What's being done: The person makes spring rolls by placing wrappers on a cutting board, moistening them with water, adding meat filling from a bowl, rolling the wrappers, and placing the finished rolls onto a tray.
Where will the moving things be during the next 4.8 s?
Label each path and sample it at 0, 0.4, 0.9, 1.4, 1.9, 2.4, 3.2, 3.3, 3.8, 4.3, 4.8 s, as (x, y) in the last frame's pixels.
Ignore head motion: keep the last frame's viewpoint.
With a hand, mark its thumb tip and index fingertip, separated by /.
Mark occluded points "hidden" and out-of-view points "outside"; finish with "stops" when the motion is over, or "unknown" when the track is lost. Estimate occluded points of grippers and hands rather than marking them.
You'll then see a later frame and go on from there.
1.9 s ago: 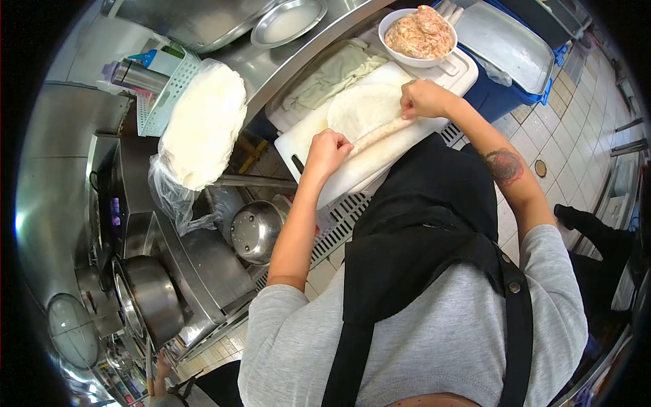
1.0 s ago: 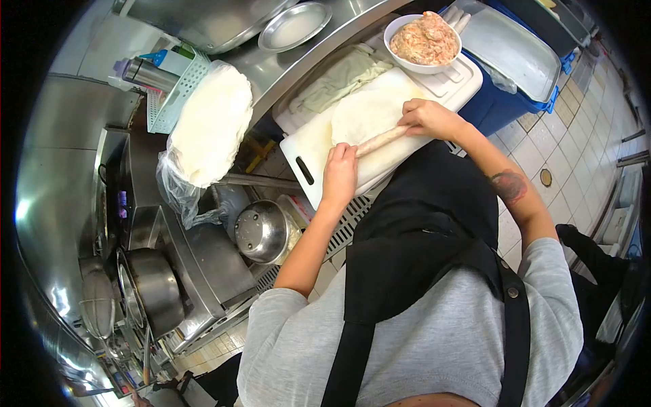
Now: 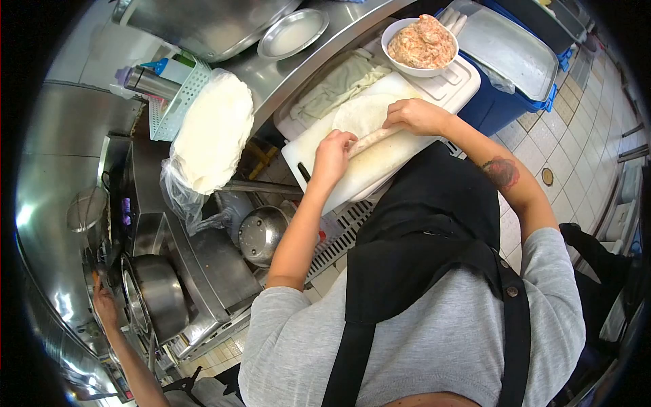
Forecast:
filled spring roll: (372, 138) (375, 137) (376, 130) (375, 126) (370, 125) (367, 121) (363, 116) (361, 117) (356, 112) (347, 114) (353, 116)
left hand: (348, 150)/(355, 140) (357, 152)/(359, 142) (350, 145)/(351, 137) (347, 144)/(347, 135) (341, 142)/(340, 129) (336, 136)/(336, 132) (332, 132)/(333, 128) (331, 131)/(333, 127) (326, 121)/(328, 121) (319, 120)/(322, 115) (368, 141)/(365, 126)
right hand: (396, 129)/(389, 127) (396, 136)/(387, 128) (404, 119)/(402, 114) (402, 110)/(398, 107) (405, 110)/(396, 100) (398, 104)/(395, 99) (392, 97)/(390, 96) (386, 97)/(379, 95) (381, 97)/(378, 98) (373, 109)/(356, 105) (373, 112)/(359, 109)

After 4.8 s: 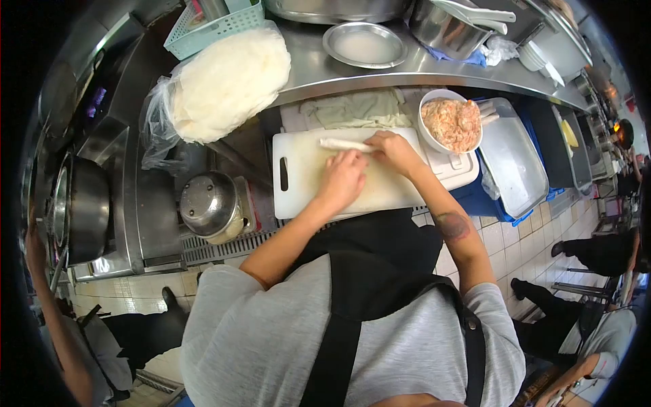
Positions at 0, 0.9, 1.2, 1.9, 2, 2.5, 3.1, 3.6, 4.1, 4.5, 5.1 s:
filled spring roll: (358, 146) (373, 166) (369, 147) (367, 131) (367, 140) (382, 122) (403, 148) (410, 154) (404, 138) (427, 125) (405, 151)
left hand: (360, 178)/(365, 164) (366, 210)/(365, 167) (364, 167)/(363, 130) (394, 134)/(385, 134) (389, 124)/(380, 129) (403, 111)/(395, 116) (425, 155)/(421, 146) (427, 168)/(422, 158) (427, 141)/(415, 147) (373, 105)/(404, 109) (422, 155)/(418, 157)
right hand: (377, 154)/(368, 144) (366, 197)/(372, 164) (361, 158)/(366, 131) (380, 90)/(388, 59) (373, 84)/(385, 58) (389, 123)/(397, 103) (407, 153)/(409, 138) (424, 157)/(420, 145) (417, 150)/(411, 125) (457, 133)/(453, 114) (410, 150)/(410, 140)

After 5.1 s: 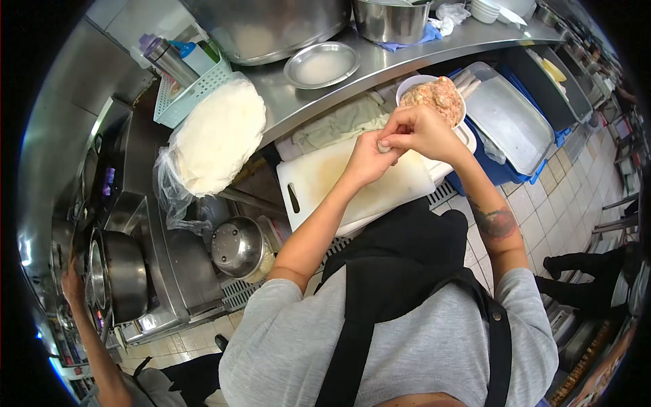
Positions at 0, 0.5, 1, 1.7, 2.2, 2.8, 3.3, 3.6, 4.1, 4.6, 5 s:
filled spring roll: (384, 148) (378, 149) (386, 158) (501, 99) (477, 93) stops
thin round spring roll wrapper: hidden hidden hidden hidden hidden hidden (216, 134) (216, 134) (213, 141) (322, 151) (346, 149)
left hand: (403, 146)/(401, 148) (402, 153)/(399, 152) (408, 156)/(401, 155) (421, 140)/(415, 117) (396, 177)/(395, 162) (396, 176)/(396, 161) (280, 137)/(272, 125) (243, 140)/(236, 122) (257, 119)/(249, 116) (255, 110)/(263, 114) (319, 165)/(328, 162)
right hand: (387, 145)/(385, 136) (385, 142)/(379, 135) (384, 148)/(379, 135) (494, 98)/(488, 95) (474, 89)/(478, 98) (477, 98)/(477, 91) (500, 131)/(498, 126) (511, 180)/(507, 174) (495, 178)/(491, 171) (400, 167)/(391, 135) (375, 135)/(370, 126)

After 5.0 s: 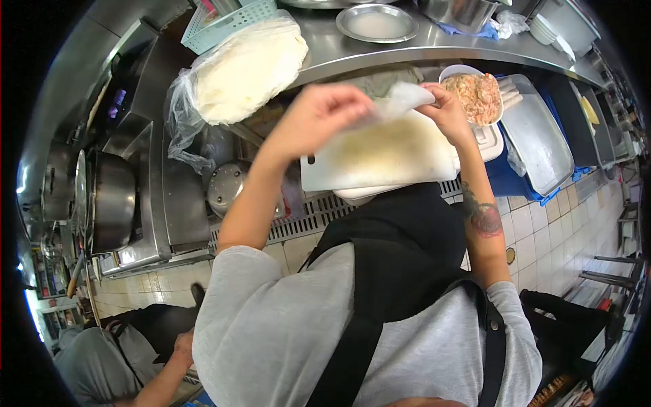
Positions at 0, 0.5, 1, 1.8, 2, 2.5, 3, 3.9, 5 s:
thin round spring roll wrapper: (389, 107) (383, 146) stops
left hand: (362, 112)/(371, 113) (364, 160)/(376, 154) (372, 189)/(376, 179) (369, 157)/(359, 126) (368, 156)/(352, 124) (351, 164)/(342, 136) (351, 166)/(342, 136) (338, 171)/(334, 149) (319, 156)/(314, 141)
right hand: (415, 105)/(412, 95) (425, 136)/(426, 124) (433, 136)/(430, 128) (393, 57)/(397, 42) (373, 48)/(375, 37) (369, 80)/(375, 73) (396, 141)/(422, 119) (374, 45)/(371, 29) (324, 177)/(324, 150)

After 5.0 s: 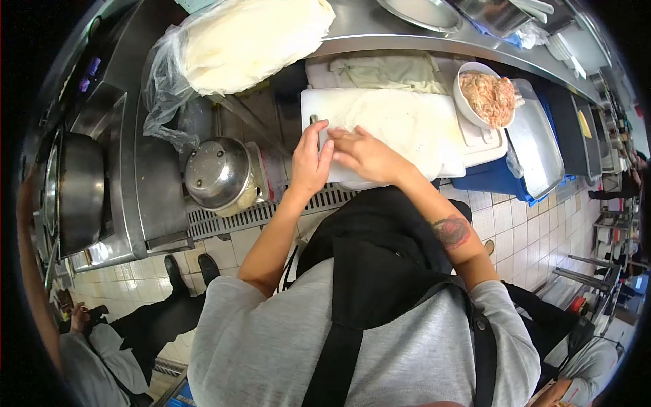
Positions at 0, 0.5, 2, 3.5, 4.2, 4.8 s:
portion of minced meat filling: hidden hidden (512, 90) (393, 147) stops
left hand: (331, 141)/(325, 123) (309, 142)/(321, 128) (340, 145)/(331, 133) (390, 156)/(394, 132) (384, 159)/(386, 147) (382, 160)/(383, 139)
right hand: (335, 165)/(333, 134) (389, 128)/(390, 116) (505, 86)/(514, 88) (399, 157)/(405, 138) (402, 160)/(400, 146) (396, 158)/(400, 141)

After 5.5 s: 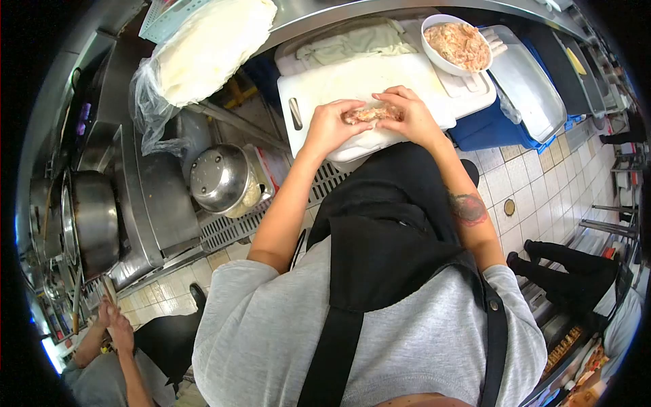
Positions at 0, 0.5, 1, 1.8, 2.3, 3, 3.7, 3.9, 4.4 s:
portion of minced meat filling: (371, 114) (375, 112) (381, 111) (390, 111) (393, 112) (391, 112) (384, 114) (380, 113) (373, 114)
left hand: (366, 123)/(364, 110) (362, 121)/(362, 107) (389, 122)/(390, 104) (401, 119)/(398, 103) (406, 118)/(406, 104) (391, 121)/(394, 107) (365, 125)/(369, 108) (368, 123)/(370, 108) (354, 124)/(358, 111)
right hand: (381, 120)/(378, 103) (390, 119)/(390, 102) (397, 117)/(396, 105) (403, 111)/(403, 105) (411, 121)/(408, 103) (410, 120)/(405, 106) (404, 128)/(401, 105) (390, 128)/(387, 105) (371, 124)/(373, 113)

